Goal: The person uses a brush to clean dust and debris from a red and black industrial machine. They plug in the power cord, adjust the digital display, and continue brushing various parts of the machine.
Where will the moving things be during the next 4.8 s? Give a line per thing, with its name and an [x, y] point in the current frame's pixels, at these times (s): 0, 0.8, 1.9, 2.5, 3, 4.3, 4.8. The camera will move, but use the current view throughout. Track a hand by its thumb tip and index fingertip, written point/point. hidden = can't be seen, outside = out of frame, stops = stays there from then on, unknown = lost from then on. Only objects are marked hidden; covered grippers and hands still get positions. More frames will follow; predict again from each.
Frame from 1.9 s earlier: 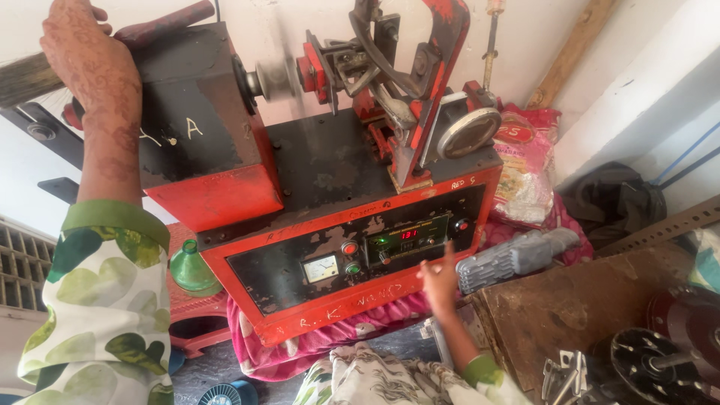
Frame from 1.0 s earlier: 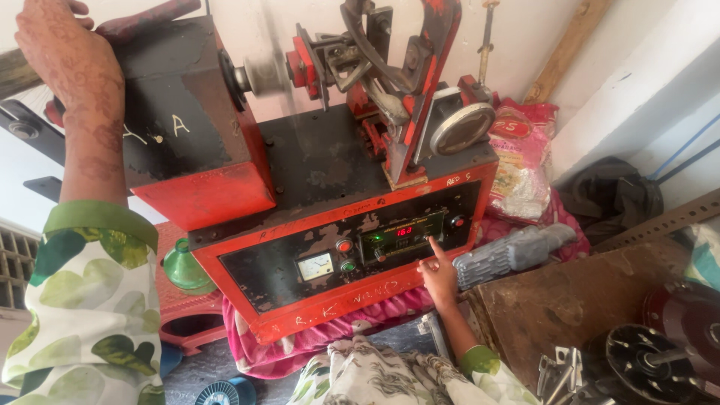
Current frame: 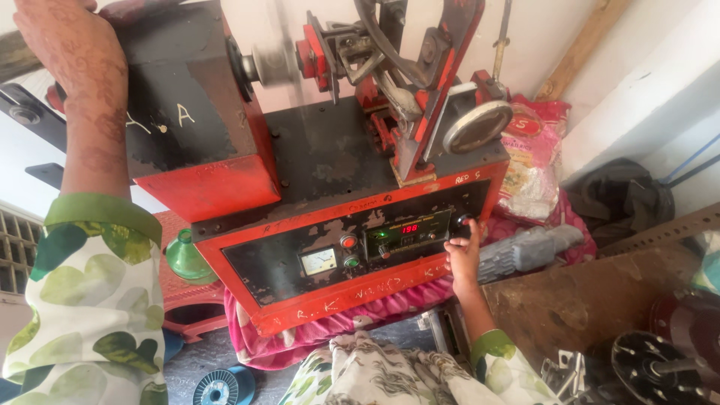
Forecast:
paintbrush with maroon handle: [102, 24] [102, 24] [102, 24] [105, 32] [118, 34] [133, 41] [131, 42]
left hand: [69, 20]/outside [59, 4]/outside [101, 25]/outside [136, 9]/outside [171, 22]/[167, 22] [208, 41]/[195, 15] [210, 42]/[195, 24]
right hand: [444, 241]/[471, 212] [441, 244]/[465, 211] [437, 257]/[445, 243] [454, 207]/[457, 195] [445, 20]/[441, 9] outside outside

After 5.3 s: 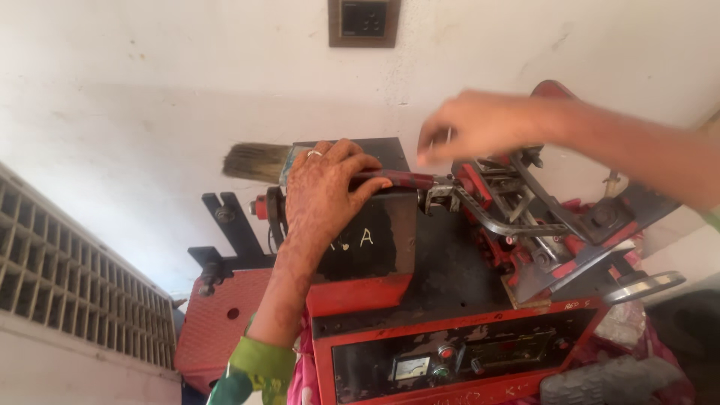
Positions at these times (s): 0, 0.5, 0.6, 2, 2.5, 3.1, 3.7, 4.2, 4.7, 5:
paintbrush with maroon handle: [332, 172] [391, 162] [436, 164] [480, 201] [442, 242] [443, 315] [474, 285] [422, 250] [473, 250] [486, 283]
left hand: [388, 186]/[372, 170] [439, 178]/[426, 152] [457, 176]/[446, 153] [387, 144]/[356, 129] [383, 144]/[354, 126] [382, 147]/[353, 127] [385, 158]/[354, 137] [386, 153]/[354, 144] [386, 151]/[354, 141] [378, 144]/[346, 136]
right hand: [424, 165]/[432, 152] [445, 185]/[437, 152] [466, 194]/[456, 159] [465, 234]/[462, 239] [443, 274]/[449, 277] [450, 332]/[454, 336] [471, 301]/[473, 306] [425, 257]/[428, 257] [459, 251]/[463, 249] [483, 310]/[486, 296]

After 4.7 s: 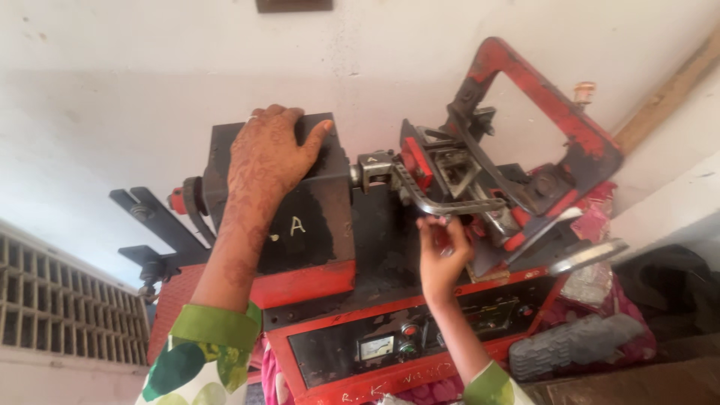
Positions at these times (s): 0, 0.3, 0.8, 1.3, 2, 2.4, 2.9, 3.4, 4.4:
paintbrush with maroon handle: [434, 223] [447, 256] [477, 274] [451, 320] [559, 247] [593, 249] [604, 243] [715, 295] [616, 174]
left hand: [329, 126]/[297, 118] [321, 119]/[290, 112] [320, 116]/[287, 109] [323, 131]/[297, 92] [341, 119]/[315, 99] [342, 121]/[316, 106] [334, 125]/[310, 110] [336, 127]/[307, 114] [326, 136]/[295, 118]
right hand: [420, 225]/[423, 223] [444, 283]/[445, 269] [478, 303]/[483, 294] [460, 332]/[461, 326] [623, 262]/[609, 282] [697, 298]/[659, 312] [669, 294]/[641, 288] outside [716, 101]/[707, 125]

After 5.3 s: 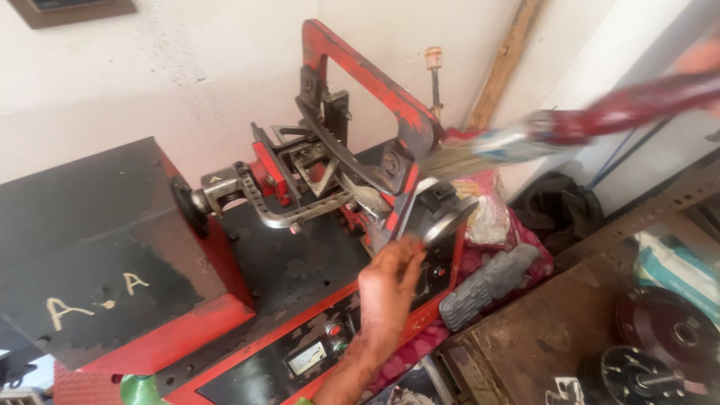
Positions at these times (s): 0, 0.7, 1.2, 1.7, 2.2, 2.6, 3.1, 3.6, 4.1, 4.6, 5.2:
paintbrush with maroon handle: [568, 126] [531, 112] [574, 104] [563, 103] [561, 132] [506, 219] [424, 298] [417, 307] [398, 283] [460, 330] [376, 298]
left hand: [425, 259]/[421, 245] [432, 248]/[422, 227] [469, 230]/[465, 205] [428, 262]/[434, 247] [428, 250]/[428, 214] [449, 215]/[470, 186] [388, 146]/[402, 109] [388, 163]/[390, 122] [439, 108]/[441, 89] [428, 128]/[435, 88] [413, 122]/[425, 109]
right hand: [627, 47]/[639, 90] [587, 53]/[589, 80] [554, 71]/[574, 88] [551, 69]/[573, 95] [581, 84]/[593, 112] [549, 224]/[542, 228] [413, 390]/[418, 373] [413, 359]/[411, 356] [370, 363]/[377, 367] [462, 354]/[457, 344] [373, 388]/[379, 379]

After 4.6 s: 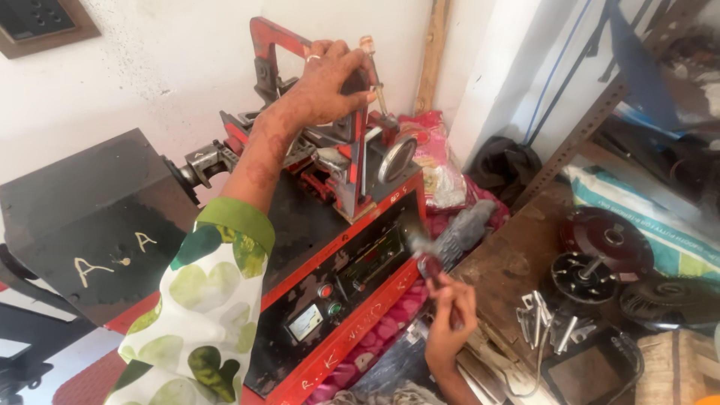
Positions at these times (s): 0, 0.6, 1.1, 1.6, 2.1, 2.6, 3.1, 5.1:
paintbrush with maroon handle: [430, 267] [351, 242] [383, 231] [319, 293] [511, 182] [327, 348] [409, 244] [486, 283]
left hand: [369, 100]/[368, 66] [354, 93]/[361, 81] [351, 97]/[357, 86] [354, 99]/[358, 86] [356, 98]/[361, 84] [355, 102]/[360, 87] [364, 103]/[342, 59] unknown
right hand: [435, 286]/[430, 279] [362, 315]/[365, 307] [421, 250]/[418, 254] [368, 284]/[373, 296] [476, 179]/[477, 180] [356, 340]/[351, 354] [434, 242]/[420, 231] [495, 300]/[497, 300]

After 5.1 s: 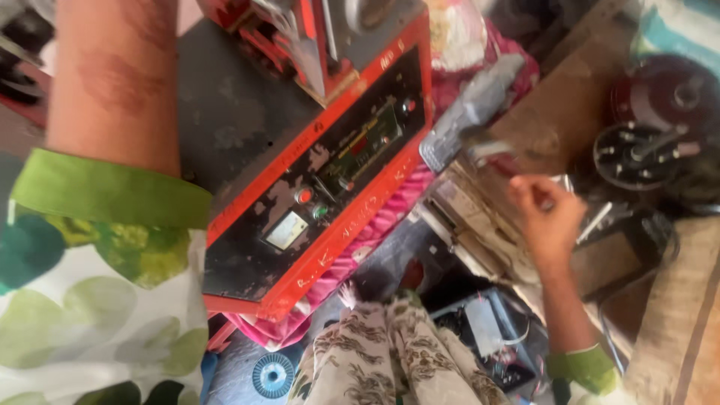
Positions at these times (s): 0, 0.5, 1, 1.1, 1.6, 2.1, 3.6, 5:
paintbrush with maroon handle: [503, 164] [473, 189] [337, 247] [392, 173] [347, 196] [242, 42] [191, 298] [264, 87]
right hand: [512, 184]/[514, 183] [491, 214]/[495, 212] [370, 263]/[370, 259] [427, 182]/[421, 181] [366, 199]/[365, 195] [270, 26]/[279, 36] [204, 315]/[193, 305] [248, 121]/[248, 113]

